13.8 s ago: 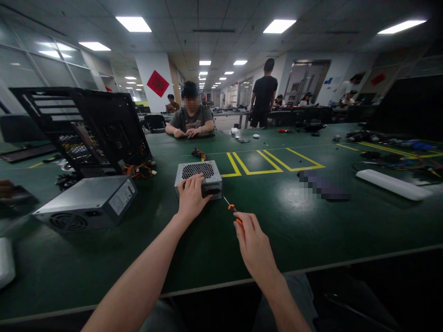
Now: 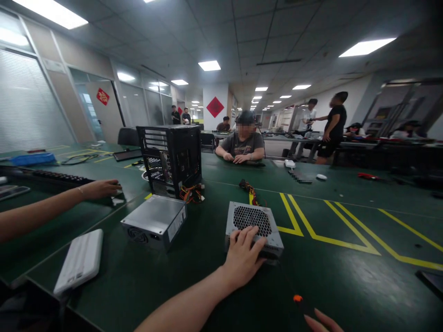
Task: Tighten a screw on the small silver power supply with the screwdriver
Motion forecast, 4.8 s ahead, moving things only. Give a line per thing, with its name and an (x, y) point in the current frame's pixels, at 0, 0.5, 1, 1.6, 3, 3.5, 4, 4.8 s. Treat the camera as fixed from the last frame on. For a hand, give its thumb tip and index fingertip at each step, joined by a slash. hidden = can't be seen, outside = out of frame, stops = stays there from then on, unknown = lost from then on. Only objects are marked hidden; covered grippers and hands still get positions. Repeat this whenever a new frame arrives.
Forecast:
left hand: (265, 259)/(266, 240) (266, 259)/(267, 240) (264, 259)/(267, 240) (263, 258)/(267, 240) (263, 257)/(267, 240) (264, 258)/(267, 239) (263, 257)/(267, 239) (266, 233)/(267, 229)

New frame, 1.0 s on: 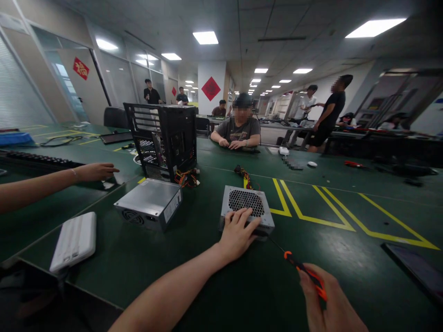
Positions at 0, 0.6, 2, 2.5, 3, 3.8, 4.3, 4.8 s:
left hand: (257, 237)/(261, 221) (256, 236)/(260, 220) (256, 235)/(261, 220) (256, 236)/(261, 220) (256, 235)/(260, 219) (260, 213)/(262, 210) (253, 204)/(251, 221) (256, 204)/(261, 211)

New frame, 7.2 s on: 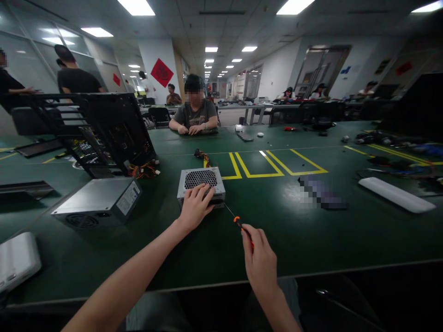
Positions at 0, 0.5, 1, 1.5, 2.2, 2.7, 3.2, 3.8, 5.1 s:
left hand: (212, 202)/(215, 190) (215, 212)/(220, 196) (214, 214)/(213, 197) (212, 212)/(212, 197) stops
right hand: (245, 235)/(242, 227) (248, 258)/(243, 246) (245, 255)/(245, 248) (239, 246)/(239, 245) (241, 246)/(238, 246) (231, 243)/(232, 242) (228, 245)/(234, 235) (234, 244)/(236, 234) (234, 246)/(235, 236)

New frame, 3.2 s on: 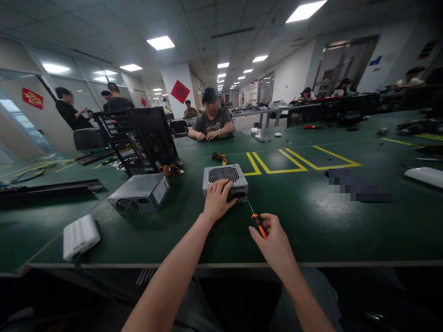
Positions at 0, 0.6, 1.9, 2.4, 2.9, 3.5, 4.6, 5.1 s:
right hand: (254, 227)/(258, 220) (259, 225)/(261, 218) (259, 227)/(259, 220) (263, 224)/(262, 218) (260, 225)/(261, 216) stops

